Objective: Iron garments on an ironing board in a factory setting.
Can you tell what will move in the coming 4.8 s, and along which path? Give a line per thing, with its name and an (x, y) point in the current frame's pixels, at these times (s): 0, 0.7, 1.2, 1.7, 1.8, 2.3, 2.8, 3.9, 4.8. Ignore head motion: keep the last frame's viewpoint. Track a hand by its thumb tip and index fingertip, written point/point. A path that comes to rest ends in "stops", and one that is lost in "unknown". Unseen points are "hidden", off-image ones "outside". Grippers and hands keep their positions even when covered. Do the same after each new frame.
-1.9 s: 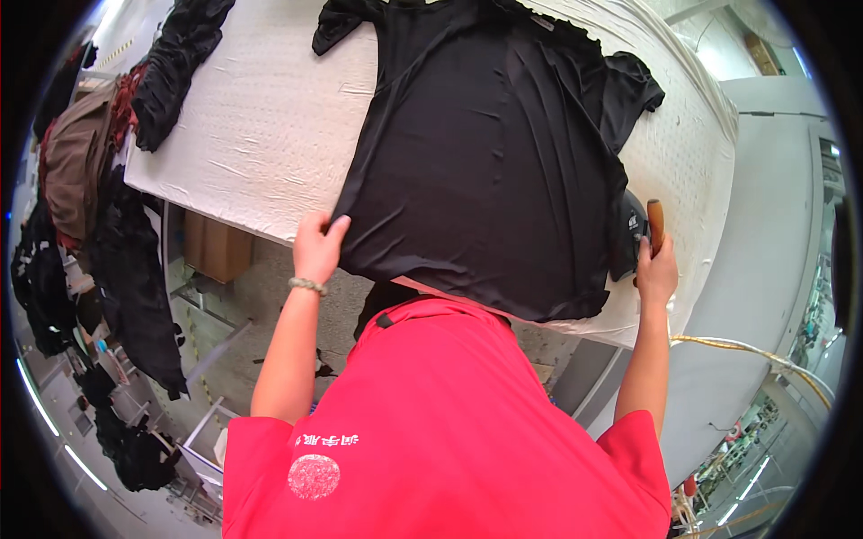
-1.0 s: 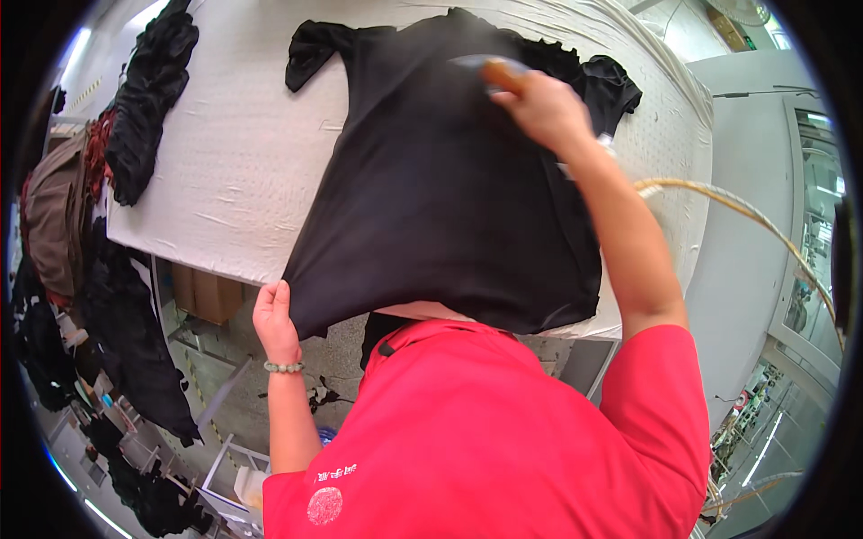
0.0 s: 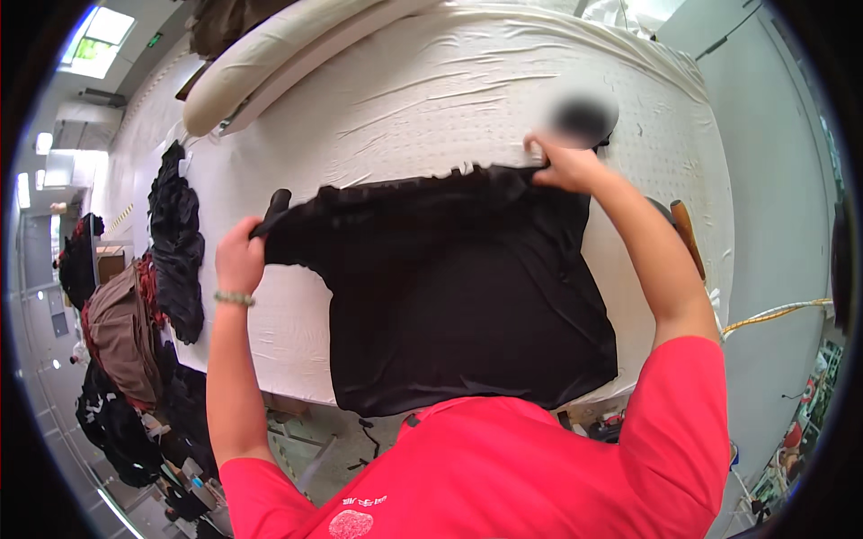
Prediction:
black long-sleeved blouse: (458, 290) (187, 296) (365, 331) (406, 338) (400, 352) (379, 388) (411, 348) (384, 426) (359, 475)
steam iron with wooden handle: (674, 232) (674, 232) (674, 232) (674, 232) (674, 232) (674, 232) (674, 232) (379, 338) (617, 303)
left hand: (261, 232)/(262, 227) (59, 393)/(48, 378) (302, 434)/(297, 423) (334, 439)/(331, 427) (324, 447)/(319, 434) (330, 466)/(325, 456) (356, 461)/(344, 448) (339, 507)/(326, 497) (296, 479)/(288, 472)

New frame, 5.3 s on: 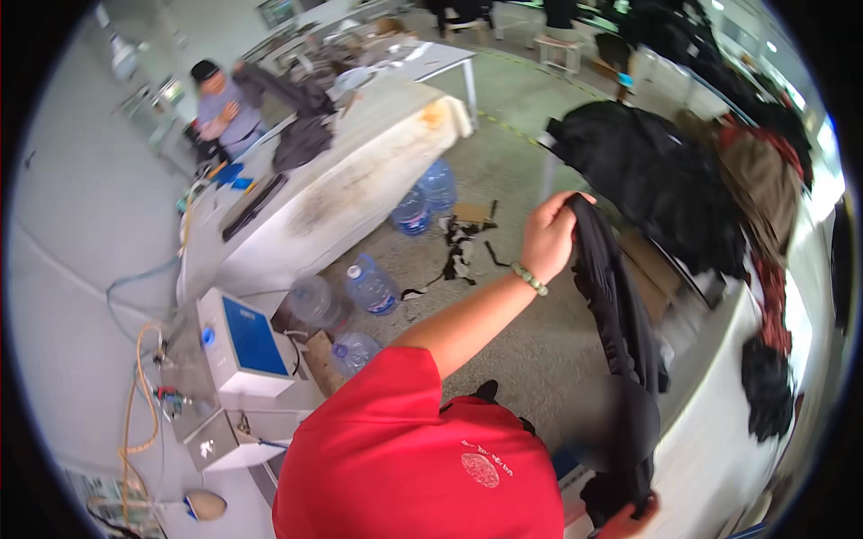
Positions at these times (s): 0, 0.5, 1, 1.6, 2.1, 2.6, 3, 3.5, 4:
black long-sleeved blouse: (620, 344) (572, 289) (616, 237) (654, 180) (648, 175) (636, 191) (640, 193) (665, 189) (665, 189)
left hand: (572, 206)/(589, 205) (473, 176)/(478, 165) (517, 108)/(516, 105) (577, 63)/(574, 61) (625, 85)/(622, 83) (647, 137)/(650, 128) (652, 141)/(655, 133) (667, 202)/(672, 196) (763, 218)/(769, 230)
right hand: (638, 498)/(653, 491) (733, 369)/(745, 354) (743, 273)/(745, 261) (753, 212)/(754, 210) (737, 168)/(740, 172) (682, 165)/(695, 163) (685, 164)/(699, 168) (666, 248)/(669, 252) (607, 372)/(605, 382)

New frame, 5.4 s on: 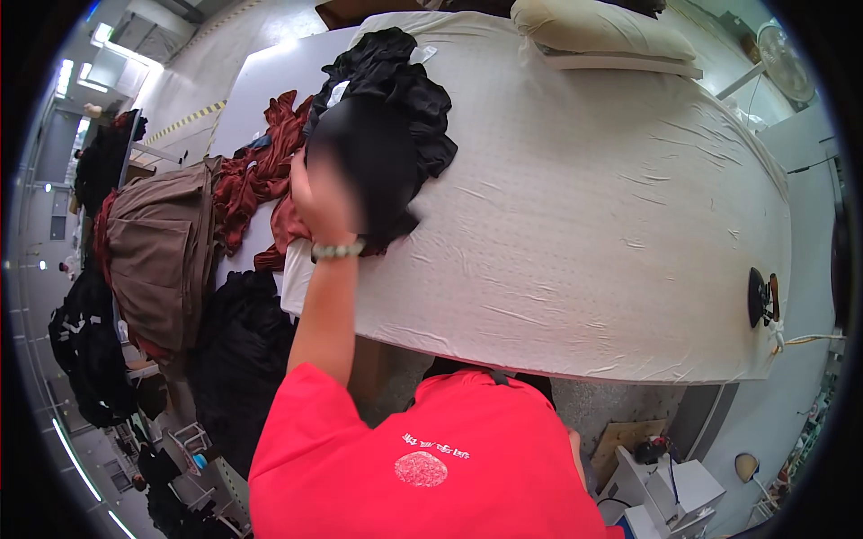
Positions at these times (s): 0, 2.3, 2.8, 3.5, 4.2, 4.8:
black long-sleeved blouse: (371, 155) hidden (784, 300) (687, 251) (718, 248) (734, 188)

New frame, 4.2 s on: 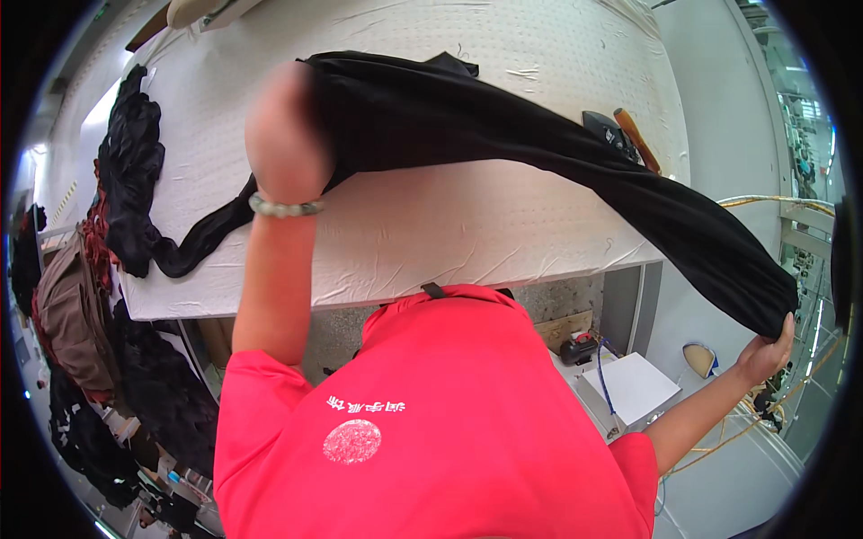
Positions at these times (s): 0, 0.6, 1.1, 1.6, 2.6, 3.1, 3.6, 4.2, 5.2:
black long-sleeved blouse: (405, 115) (277, 47) (283, 122) (309, 150) (290, 133) (300, 158) (308, 173) stops
right hand: (789, 325)/(789, 308) (642, 203)/(641, 192) (620, 178)/(620, 166) (576, 180)/(584, 177) (624, 137)/(619, 132) (587, 198)/(589, 182) (593, 201)/(586, 200) (587, 217)/(580, 216) (591, 216)/(594, 210)

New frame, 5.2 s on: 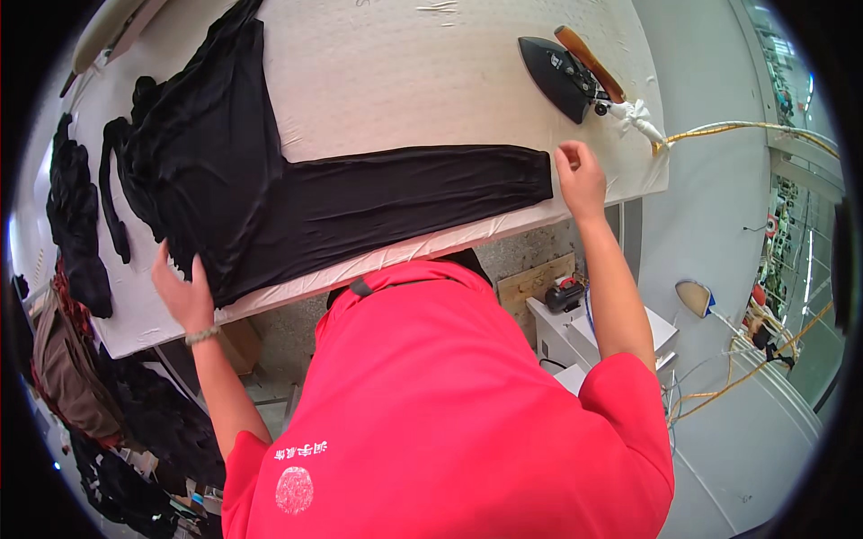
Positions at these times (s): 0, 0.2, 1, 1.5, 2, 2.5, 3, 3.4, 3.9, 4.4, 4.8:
steam iron with wooden handle: (569, 75) (569, 75) (569, 75) (569, 75) (569, 75) (569, 75) (569, 75) (569, 75) (569, 75) (499, 79) (495, 99)
black long-sleeved blouse: (222, 168) (215, 171) (212, 146) (214, 142) (212, 144) (210, 145) (213, 145) (213, 148) (248, 179) (270, 198) (274, 216)
left hand: (198, 257)/(181, 244) (276, 179)/(275, 159) (291, 172)/(284, 163) (292, 168)/(282, 163) (291, 164)/(281, 162) (292, 163)/(282, 161) (295, 148)/(285, 150) (303, 139)/(301, 130) (527, 158)/(526, 133) (537, 154)/(533, 130) (540, 156)/(537, 132)
right hand: (550, 156)/(552, 150) (535, 150)/(538, 145) (534, 166)/(535, 160) (539, 150)/(542, 147) (532, 135)/(534, 129) (528, 133)/(531, 130) (530, 122)/(535, 125) (532, 119)/(538, 122) (542, 107)/(543, 95) (508, 67)/(495, 39) (511, 87)/(484, 70)

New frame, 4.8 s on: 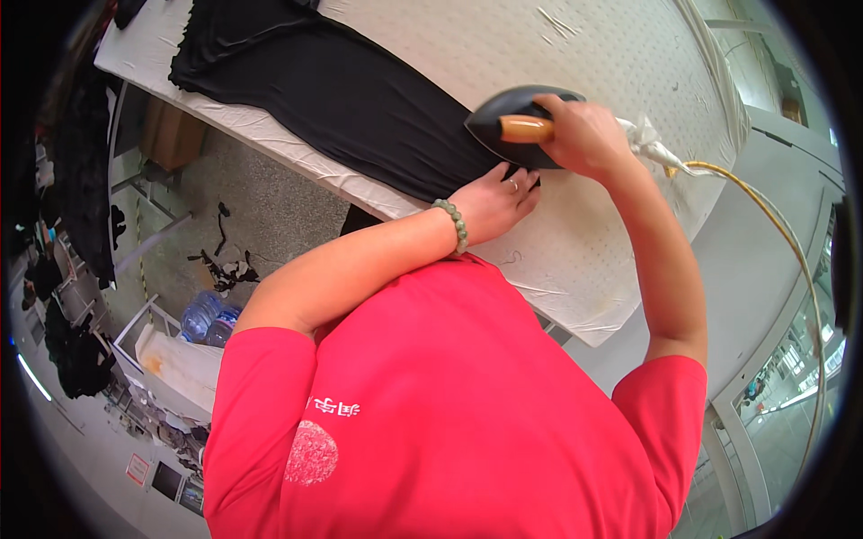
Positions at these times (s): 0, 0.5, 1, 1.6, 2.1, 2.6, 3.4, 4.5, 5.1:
steam iron with wooden handle: (526, 128) (508, 118) (411, 42) (511, 35) (582, 79) (582, 79) (582, 79) (380, 76) (422, 84)
black long-sleeved blouse: (276, 54) (279, 59) (292, 67) (278, 25) (287, 12) outside (351, 13) (344, 41) (339, 46)
left hand: (514, 207)/(533, 187) (329, 14)/(328, 6) (343, 14)/(346, 5) (186, 64)/(180, 58) (189, 41)/(197, 40) unknown
right hand: (548, 131)/(541, 98) (524, 121)/(527, 97) (413, 34)/(437, 27) (519, 14)/(545, 19) (549, 184)/(575, 191) (751, 178)/(738, 156) (596, 242)/(599, 245) (400, 72)/(430, 65) (428, 76)/(459, 87)

